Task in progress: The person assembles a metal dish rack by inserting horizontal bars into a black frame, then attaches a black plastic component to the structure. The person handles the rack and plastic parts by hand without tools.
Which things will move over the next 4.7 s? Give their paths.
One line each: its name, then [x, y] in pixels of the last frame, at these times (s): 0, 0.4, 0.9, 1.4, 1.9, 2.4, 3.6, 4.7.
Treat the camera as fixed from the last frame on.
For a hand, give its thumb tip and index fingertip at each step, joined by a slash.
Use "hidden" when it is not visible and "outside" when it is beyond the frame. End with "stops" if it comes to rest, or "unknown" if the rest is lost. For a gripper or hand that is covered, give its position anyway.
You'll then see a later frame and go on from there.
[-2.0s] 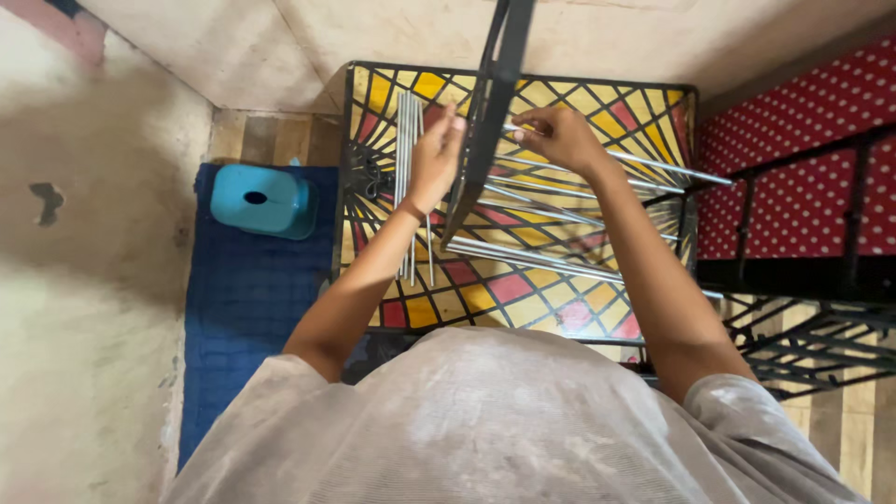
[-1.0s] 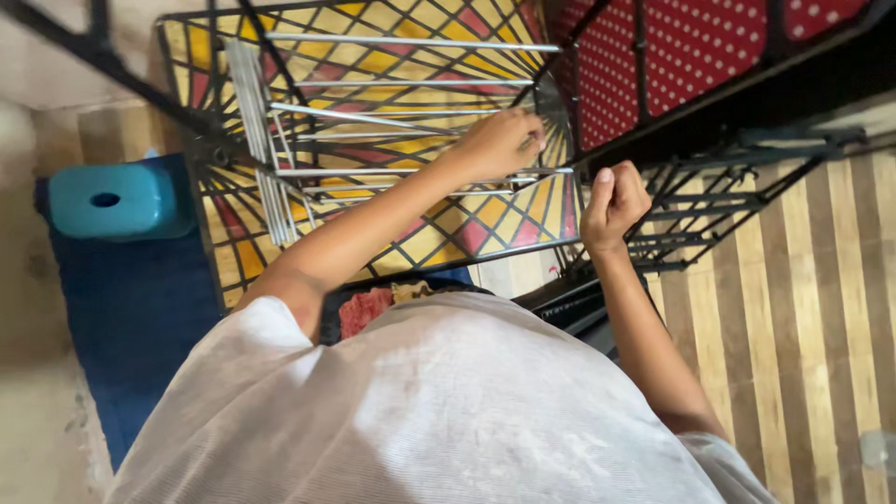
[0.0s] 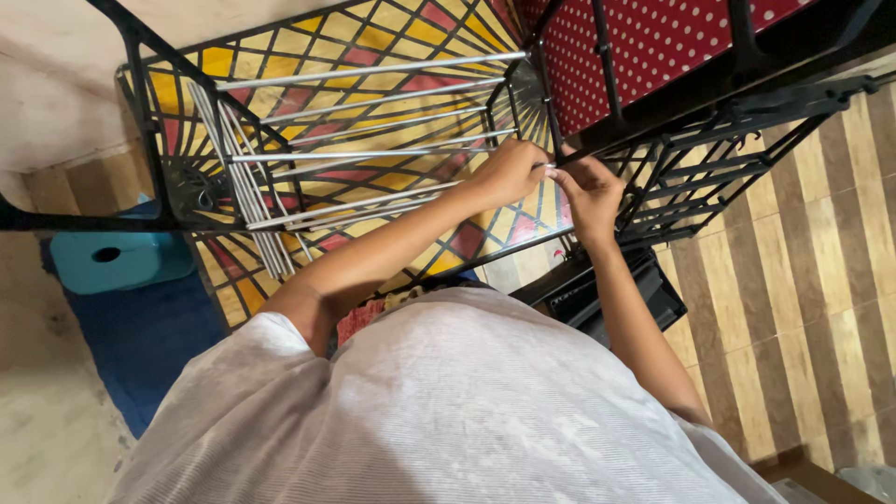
silver metal rod: [403, 196] [406, 196] [409, 193] [407, 171] stops
silver metal rod: [367, 154] [367, 154] [367, 154] [367, 154] [375, 136] [397, 118] [396, 117] [379, 109]
silver metal rod: [372, 70] [372, 70] [372, 70] [372, 70] [372, 70] [372, 70] [372, 70] [363, 33]
black plastic rack side frame: [608, 63] [606, 59] [603, 58] [596, 60] [602, 42] [607, 42] [607, 47] [593, 29]
left hand: [548, 170]/[546, 170] [546, 169]/[538, 173] [551, 165]/[549, 161] [541, 136]/[516, 148] [489, 128]/[492, 121] [517, 106]/[549, 76] [532, 98]/[527, 104] [514, 23]/[510, 22]
right hand: [551, 172]/[562, 154] [554, 168]/[563, 147] [552, 168]/[563, 143] [582, 151]/[583, 135] [559, 91]/[547, 91] [558, 94]/[546, 82] [555, 97]/[548, 89] [529, 32]/[525, 4]

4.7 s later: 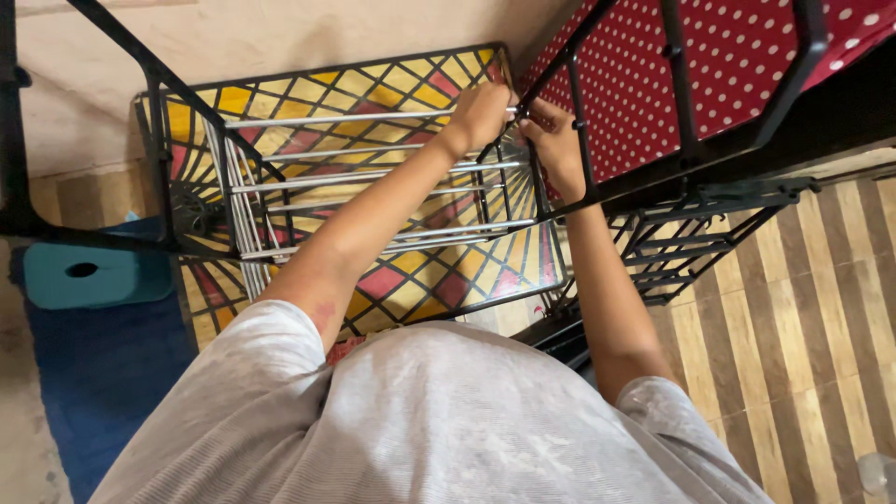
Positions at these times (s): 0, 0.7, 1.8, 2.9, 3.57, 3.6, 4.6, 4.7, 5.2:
silver metal rod: [375, 116] [379, 118] [381, 119] [380, 121] [384, 123] [384, 125] [323, 163] stops
black plastic rack side frame: [580, 126] [575, 131] [575, 136] [577, 140] [581, 142] [581, 143] [359, 287] stops
left hand: [511, 114]/[507, 113] [509, 113]/[507, 119] [522, 110]/[516, 113] [520, 119]/[516, 114] [514, 118]/[506, 126] [514, 117]/[508, 125] [309, 209]/[300, 202] [238, 250]/[225, 253] outside
right hand: [523, 123]/[520, 100] [524, 124]/[520, 104] [524, 120]/[520, 107] [528, 130]/[529, 113] [531, 134]/[531, 120] [531, 134]/[532, 120] [669, 175]/[633, 200] [686, 205]/[641, 217] [124, 406]/[120, 405]

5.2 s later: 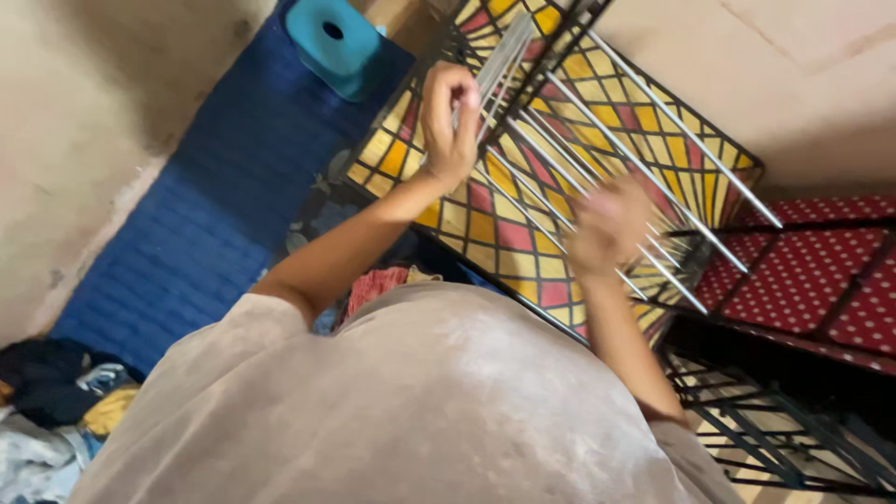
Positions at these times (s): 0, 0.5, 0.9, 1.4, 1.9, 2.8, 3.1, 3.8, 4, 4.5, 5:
silver metal rod: hidden hidden hidden hidden hidden hidden outside [492, 111] [527, 140] [663, 119] [629, 174]
silver metal rod: hidden hidden hidden hidden hidden hidden outside [514, 92] [540, 123] [687, 132] [632, 188]
silver metal rod: hidden hidden hidden hidden hidden hidden outside [519, 72] [553, 111] [689, 105] [668, 193]
black plastic rack side frame: [553, 49] [553, 49] [553, 49] [553, 49] [553, 49] [553, 49] [553, 49] [553, 49] [553, 49] [553, 49] outside
left hand: [475, 96]/[475, 90] [422, 155]/[425, 145] [412, 166]/[425, 150] [413, 168]/[420, 151] [411, 174]/[417, 157] [411, 105]/[406, 61] outside outside outside [380, 49]/outside [481, 61]/[482, 7]
right hand: [599, 197]/[596, 194] [441, 126]/[466, 104] [438, 135]/[466, 121] [436, 138]/[459, 125] [447, 134]/[466, 138] [444, 107]/[447, 109] [415, 117]/[412, 109] [571, 201]/[550, 192] [590, 208]/[566, 194] [622, 100]/[635, 86] [573, 131]/[592, 133]

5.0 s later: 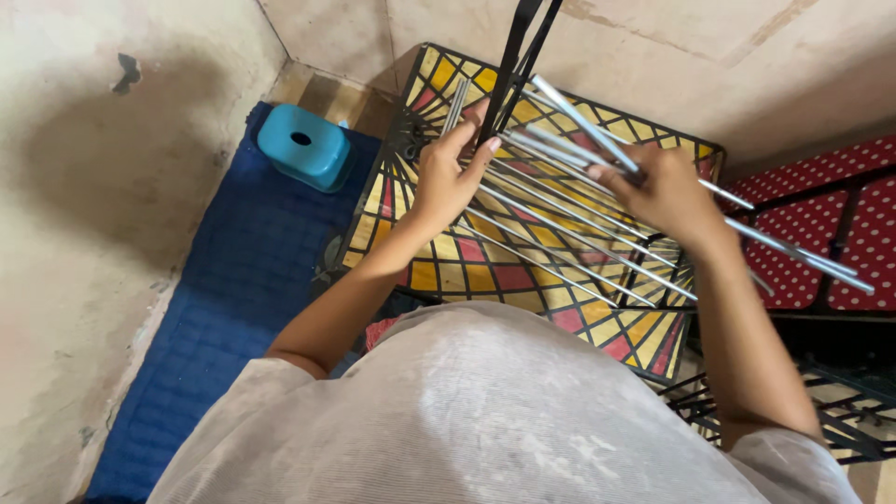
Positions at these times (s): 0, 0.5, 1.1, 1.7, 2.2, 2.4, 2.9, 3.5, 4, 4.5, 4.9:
silver metal rod: [651, 196] [654, 213] [651, 214] [652, 222] [650, 226] [651, 229] [650, 231] [583, 203] stops
silver metal rod: [658, 207] [640, 215] [637, 217] [628, 225] [624, 230] [624, 228] [633, 207] [669, 201] [677, 188] [687, 174] [684, 174]
silver metal rod: [693, 203] [668, 213] [671, 212] [652, 226] [650, 227] [651, 225] [639, 227] [638, 162] [660, 178] stops
black plastic rack side frame: [511, 77] [504, 87] [509, 88] [506, 89] [509, 92] [508, 95] [512, 91] [511, 95] stops
left hand: [496, 139]/[488, 99] [484, 150]/[482, 115] [484, 153]/[486, 116] [487, 156]/[480, 116] [490, 156]/[486, 114] [491, 154]/[488, 115] [493, 152]/[490, 114] [510, 98]/[512, 69] [511, 96]/[517, 74] [510, 98]/[515, 81] [509, 93]/[517, 81]
right hand: [591, 174]/[606, 171] [561, 183]/[579, 181] [569, 183]/[582, 179] [556, 189]/[566, 193] [558, 194]/[574, 198] [558, 190]/[578, 197] [559, 187]/[575, 201] [596, 127]/[593, 133] [596, 127]/[594, 126] [593, 121]/[587, 117] [585, 124]/[581, 124]

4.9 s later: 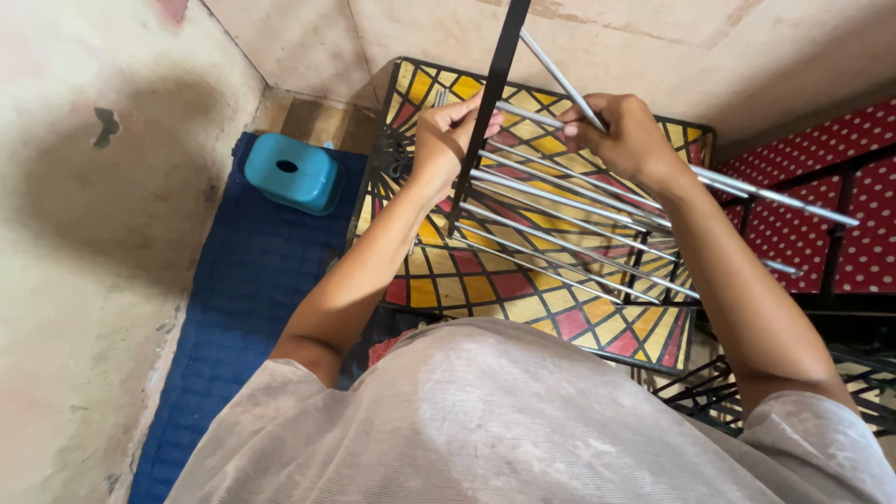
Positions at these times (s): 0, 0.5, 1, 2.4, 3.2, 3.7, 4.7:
silver metal rod: [567, 206] [567, 206] [567, 206] [567, 206] [629, 249] [634, 252] [641, 263]
silver metal rod: [675, 162] [663, 167] [599, 184] stops
silver metal rod: [644, 168] [677, 157] [711, 123] [712, 108] [827, 145] stops
black plastic rack side frame: [487, 105] [487, 97] [486, 82] [512, 121] stops
black plastic rack side frame: [839, 234] [839, 234] [839, 234] [839, 234] outside [893, 266] [883, 264]
left hand: [486, 104]/[494, 91] [488, 94]/[491, 77] [518, 37]/[515, 30] [447, 70]/[436, 32] outside outside [886, 336]/[880, 336]
right hand: [565, 130]/[562, 130] [600, 108]/[597, 98] [602, 72]/[610, 66] [700, 106]/[716, 56] outside [885, 346]/outside [862, 338]/[884, 314]

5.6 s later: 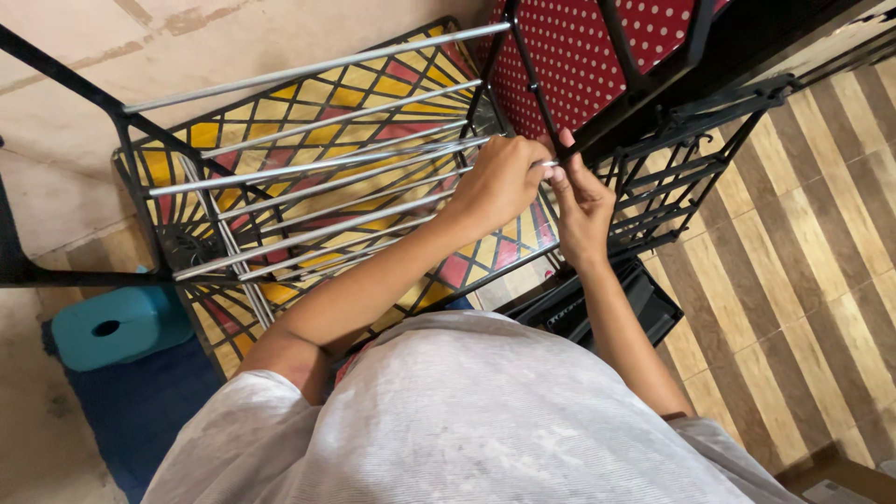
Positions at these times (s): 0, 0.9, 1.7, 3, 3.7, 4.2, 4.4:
silver metal rod: [368, 218] [369, 197] stops
silver metal rod: [329, 165] [335, 146] [354, 118] [350, 126] [347, 127] [348, 111] [348, 111]
silver metal rod: [318, 67] [318, 67] [318, 67] [318, 67] [318, 67] [328, 41] [328, 34]
black plastic rack side frame: [533, 87] [538, 77] [545, 70] [548, 78] [545, 77] [543, 62] [542, 59]
left hand: [550, 167]/[546, 170] [453, 106]/[432, 105] [521, 86]/[522, 90] [529, 75]/[519, 86] [517, 86]/[525, 96] [507, 13]/outside [498, 12]/outside
right hand: [552, 173]/[565, 138] [478, 142]/[470, 115] [558, 68]/[537, 68] [557, 72]/[542, 77] [548, 72]/[534, 77] [532, 16]/outside [521, 12]/outside

